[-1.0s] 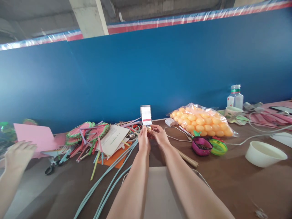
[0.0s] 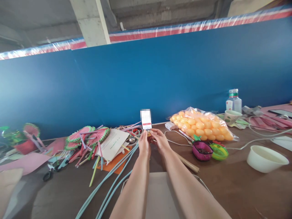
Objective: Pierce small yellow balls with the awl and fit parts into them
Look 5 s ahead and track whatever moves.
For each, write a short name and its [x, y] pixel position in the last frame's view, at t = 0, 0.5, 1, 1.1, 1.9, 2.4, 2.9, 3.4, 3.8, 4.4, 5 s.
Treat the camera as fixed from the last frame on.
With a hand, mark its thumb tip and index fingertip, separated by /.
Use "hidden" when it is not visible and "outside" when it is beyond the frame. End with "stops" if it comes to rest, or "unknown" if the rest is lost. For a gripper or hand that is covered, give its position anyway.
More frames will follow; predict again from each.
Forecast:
small yellow ball: [149, 134] [150, 134] [148, 133] [148, 134] [149, 134] [150, 134] [144, 137] stops
wooden-handled hammer: [182, 159] [182, 159] [182, 159] [182, 159] [182, 159] [182, 159] [176, 155] [171, 146] [169, 148] stops
left hand: [145, 130]/[149, 130] [147, 130]/[150, 131] [144, 129]/[149, 132] [143, 130]/[148, 132] [147, 130]/[148, 130] [147, 130]/[149, 132] [140, 133]/[142, 135] stops
right hand: [150, 131]/[151, 130] [150, 132]/[152, 131] [152, 131]/[151, 130] [151, 132]/[150, 130] [150, 131]/[150, 131] [150, 131]/[151, 132] [159, 146]/[160, 141] [160, 137]/[158, 132] [157, 138]/[154, 133] stops

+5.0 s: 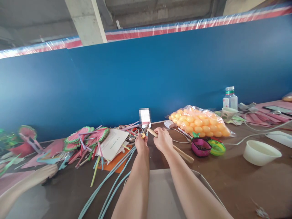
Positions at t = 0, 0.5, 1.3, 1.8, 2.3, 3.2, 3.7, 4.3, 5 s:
wooden-handled hammer: [171, 146] [170, 146] [170, 145] [169, 145] [168, 144] [169, 144] [169, 144] [169, 144] [176, 153]
right hand: [158, 137]/[155, 133] [157, 137]/[154, 133] [158, 136]/[155, 131] [157, 136]/[154, 131] [157, 136]/[153, 132] [157, 136]/[154, 132] [157, 137]/[154, 133] [157, 138]/[154, 134] [160, 145]/[159, 141]

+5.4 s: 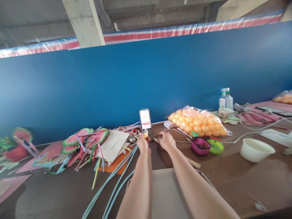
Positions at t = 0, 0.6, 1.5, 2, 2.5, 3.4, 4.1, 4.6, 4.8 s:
wooden-handled hammer: [177, 153] [189, 158] stops
right hand: [159, 138]/[159, 135] [172, 119]/[169, 118] [206, 147]/[205, 148] [204, 144]/[203, 144] [199, 137]/[198, 137] [153, 132]/[155, 132] [151, 131]/[151, 131] stops

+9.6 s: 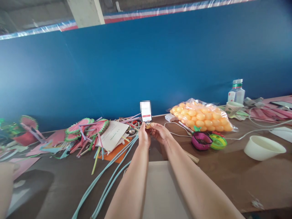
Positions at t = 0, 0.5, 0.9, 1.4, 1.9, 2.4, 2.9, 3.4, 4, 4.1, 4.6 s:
wooden-handled hammer: [188, 155] [188, 155] [188, 155] [188, 155] [188, 155] [188, 155] [188, 155] [176, 146] [172, 136] [171, 137] [172, 135]
left hand: [145, 121]/[148, 123] [145, 121]/[147, 125] [146, 122]/[147, 123] [147, 123]/[148, 123] [147, 122]/[149, 124] [145, 121]/[149, 123] [145, 122]/[149, 124] [140, 125]/[143, 125] stops
right hand: [151, 125]/[152, 125] [151, 124]/[152, 125] [150, 125]/[152, 126] [150, 126]/[153, 127] [151, 125]/[155, 127] [150, 123]/[154, 127] [150, 123]/[152, 128] [157, 137]/[160, 133] [157, 126]/[155, 122] stops

